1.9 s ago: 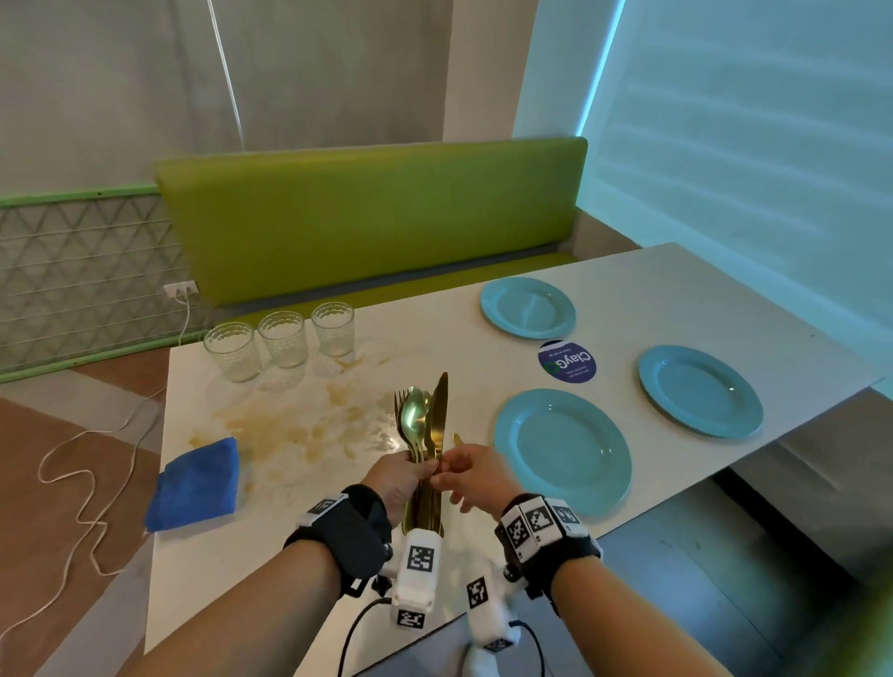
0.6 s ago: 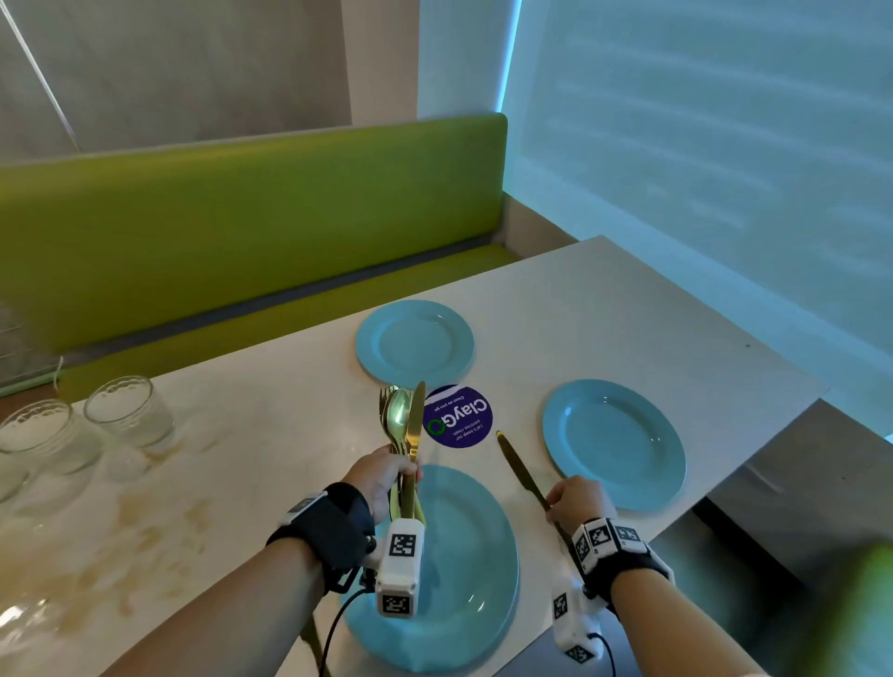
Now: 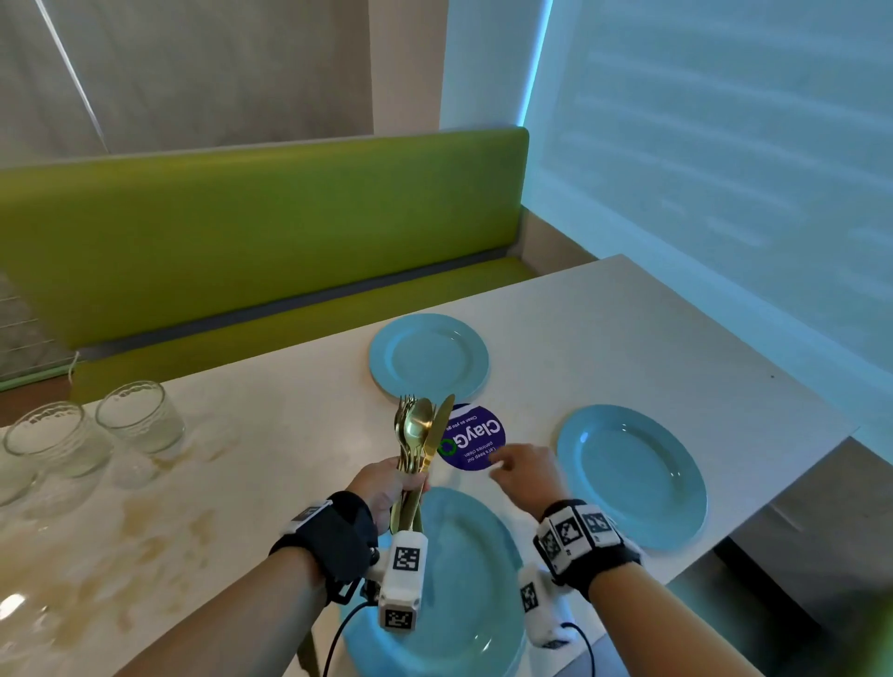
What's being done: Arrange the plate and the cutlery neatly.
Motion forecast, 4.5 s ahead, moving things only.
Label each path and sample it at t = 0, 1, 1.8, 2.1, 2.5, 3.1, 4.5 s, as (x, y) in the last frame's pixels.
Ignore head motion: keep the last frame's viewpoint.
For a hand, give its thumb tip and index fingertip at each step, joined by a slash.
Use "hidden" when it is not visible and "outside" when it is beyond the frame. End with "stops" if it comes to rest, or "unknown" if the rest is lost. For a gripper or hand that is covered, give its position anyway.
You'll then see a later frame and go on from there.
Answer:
bunch of gold cutlery: (413, 458) (286, 424) (204, 422) (208, 426) (212, 431) (250, 421) (210, 435)
gold knife: hidden (326, 477) (337, 384) stops
left hand: (421, 482)/(427, 479) (294, 451)/(304, 448) (210, 430)/(217, 421) (216, 434)/(223, 425) (222, 438)/(229, 430) (260, 424)/(267, 418) (221, 432)/(227, 426)
right hand: (500, 468)/(489, 460) (352, 441)/(349, 448) (326, 386)/(330, 388) (329, 384)/(339, 389) (328, 381)/(341, 383) (263, 406)/(267, 408) (353, 366)/(353, 373)

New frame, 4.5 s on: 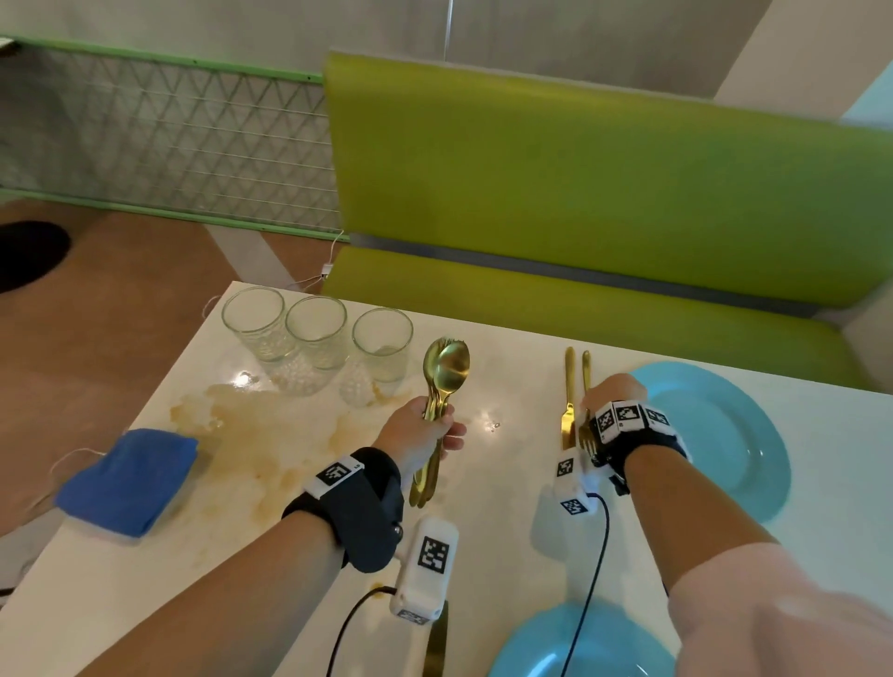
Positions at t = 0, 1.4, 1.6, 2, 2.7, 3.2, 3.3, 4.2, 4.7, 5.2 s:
bunch of gold cutlery: (437, 410) (473, 606) (504, 638) (553, 579) (614, 590) (590, 604) (583, 604) (618, 617) (629, 640) (630, 650)
left hand: (447, 412)/(456, 411) (466, 628)/(490, 625) (492, 654)/(517, 668) (544, 597)/(562, 603) (618, 603)/(634, 608) (594, 613)/(609, 620) (588, 616)/(602, 620) (622, 634)/(636, 637) (630, 656)/(646, 659) (632, 661)/(653, 667)
right hand: (596, 397)/(597, 410) (475, 636)/(459, 654) (517, 668)/outside outside outside outside outside outside outside outside

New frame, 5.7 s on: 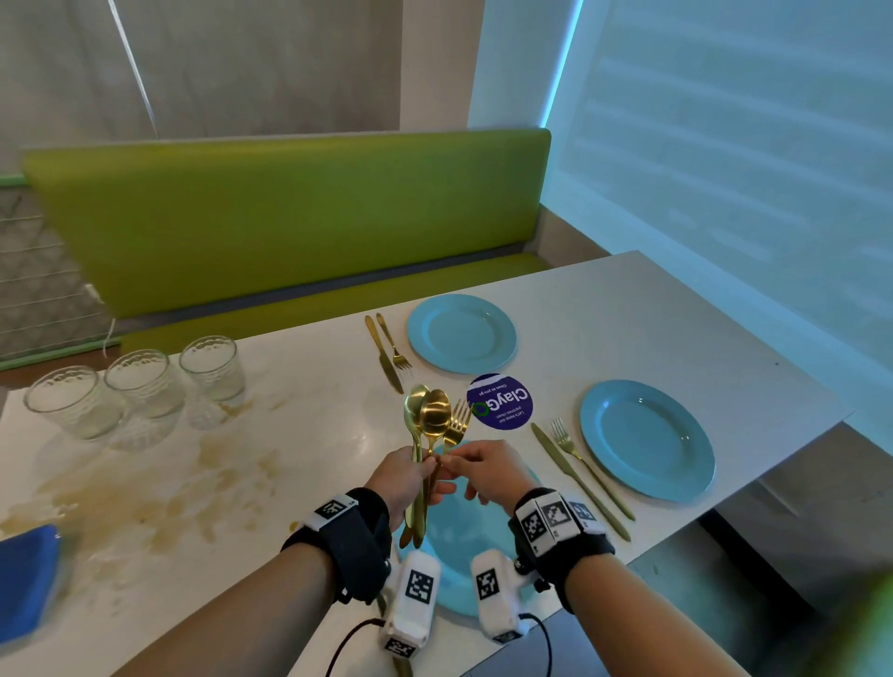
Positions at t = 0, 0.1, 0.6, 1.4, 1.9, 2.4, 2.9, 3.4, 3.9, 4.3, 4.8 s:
bunch of gold cutlery: (424, 454) (408, 464) (336, 505) (264, 515) (274, 518) (332, 501) (400, 448) (449, 413) (452, 404) (483, 402) hidden
gold fork: (448, 442) (434, 451) (379, 479) (398, 551) (389, 552) (377, 553) stops
gold spoon: hidden hidden hidden hidden hidden hidden (484, 455) (549, 478) (541, 485) stops
left hand: (433, 455)/(449, 458) (418, 464)/(433, 468) (350, 511)/(365, 522) (273, 522)/(284, 521) (278, 523)/(294, 521) (332, 519)/(351, 517) (402, 462)/(415, 458) (443, 426)/(458, 426) (450, 416)/(467, 425) (490, 405)/(498, 407) (522, 405)/(524, 400)
right hand: (444, 453)/(441, 460) (425, 462)/(423, 470) (361, 503)/(361, 517) (396, 554)/(407, 551) (392, 549)/(393, 551) (343, 503)/(342, 519) (480, 450)/(480, 464) (550, 481)/(558, 481) (549, 474)/(561, 480) (507, 404)/(510, 420) (570, 388)/(573, 396)

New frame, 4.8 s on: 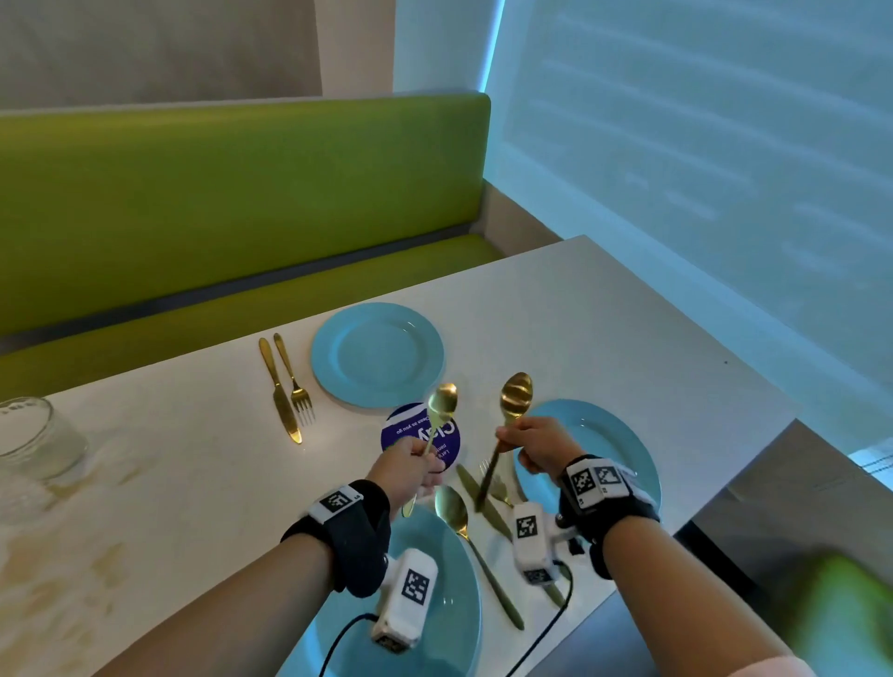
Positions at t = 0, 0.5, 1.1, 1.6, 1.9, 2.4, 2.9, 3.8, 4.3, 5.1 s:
gold spoon: (502, 437) (646, 416) (625, 415) stops
gold spoon: (430, 440) (442, 400) (456, 387) (456, 387) (457, 388) (421, 392) (456, 331) (440, 324) stops
left hand: (437, 461)/(438, 455) (440, 416)/(448, 415) (454, 403)/(460, 398) (453, 403)/(458, 399) (450, 400)/(456, 399) (426, 393)/(394, 364) (350, 365)/(334, 353) (315, 399)/(306, 390) (180, 440)/(164, 433) outside
right hand: (496, 429)/(500, 441) (649, 427)/(656, 442) (633, 432)/(638, 442) (627, 421)/(635, 432) (529, 351)/(522, 343) (440, 380)/(430, 387) (460, 335)/(471, 336) (438, 317)/(451, 323) (274, 351)/(272, 346) (2, 491)/(106, 412)

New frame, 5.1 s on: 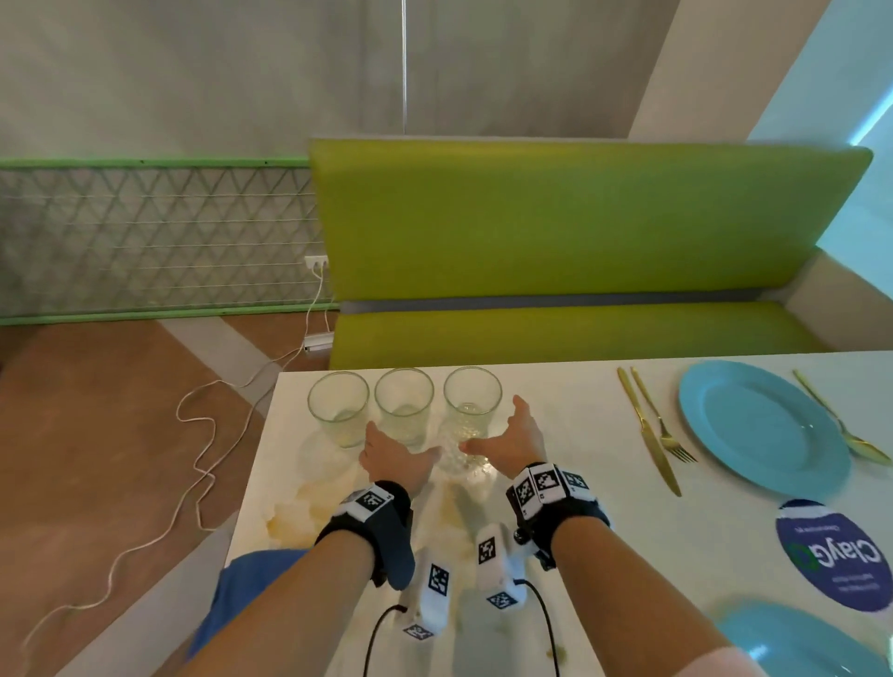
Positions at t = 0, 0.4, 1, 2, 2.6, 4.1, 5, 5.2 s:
clear drinking glass: (472, 402) (472, 400) (504, 411) outside outside stops
clear drinking glass: (405, 405) (414, 401) (424, 401) (827, 464) (860, 508) (875, 532) stops
left hand: (437, 443)/(366, 422) (433, 426)/(378, 412) (449, 422)/(408, 394) (866, 512)/(800, 441) (891, 564)/(837, 486) (620, 449)/(579, 401) (366, 429)/(296, 399) (366, 422)/(314, 393)
right hand: (459, 442)/(517, 400) (454, 431)/(489, 380) (483, 434)/(509, 399) outside outside (729, 448)/(753, 419) (492, 465)/(497, 449) (509, 474)/(513, 458)

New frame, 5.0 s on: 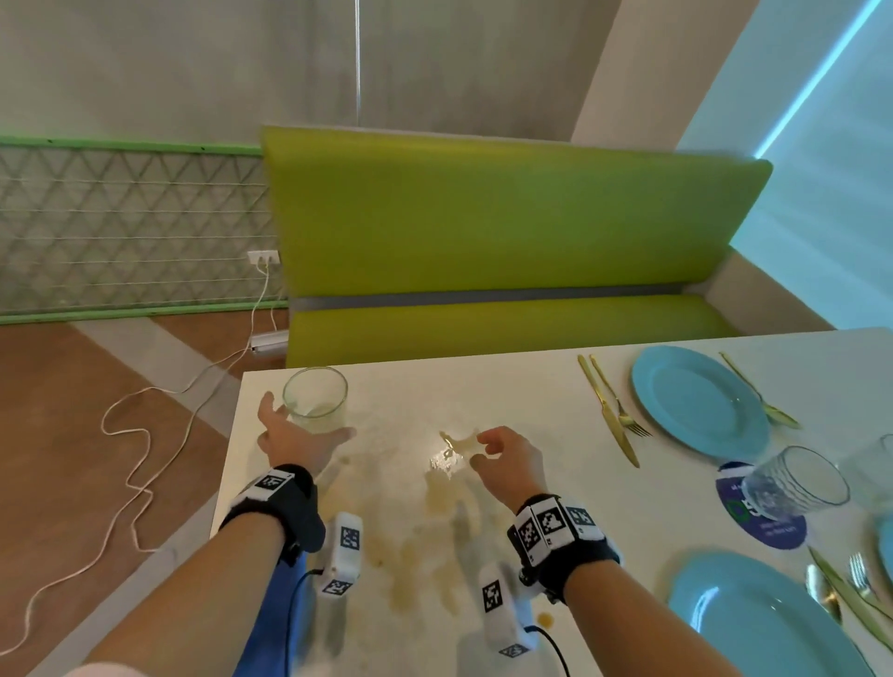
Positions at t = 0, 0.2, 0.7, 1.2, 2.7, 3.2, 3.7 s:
clear drinking glass: (317, 402) (319, 400) (484, 424) (639, 490) (710, 503) (702, 510) (702, 510)
left hand: (346, 425)/(269, 398) (346, 418)/(288, 391) (498, 460)/(481, 397) (669, 547)/(625, 445) (641, 483)/(605, 461) (652, 495)/(616, 473) (708, 528)/(658, 492)
right hand: (476, 452)/(478, 437) (493, 459)/(494, 444) (492, 479)/(517, 409) (617, 548)/(630, 470) (675, 528)/(719, 495) (691, 550)/(745, 497) (816, 613)/(852, 551)

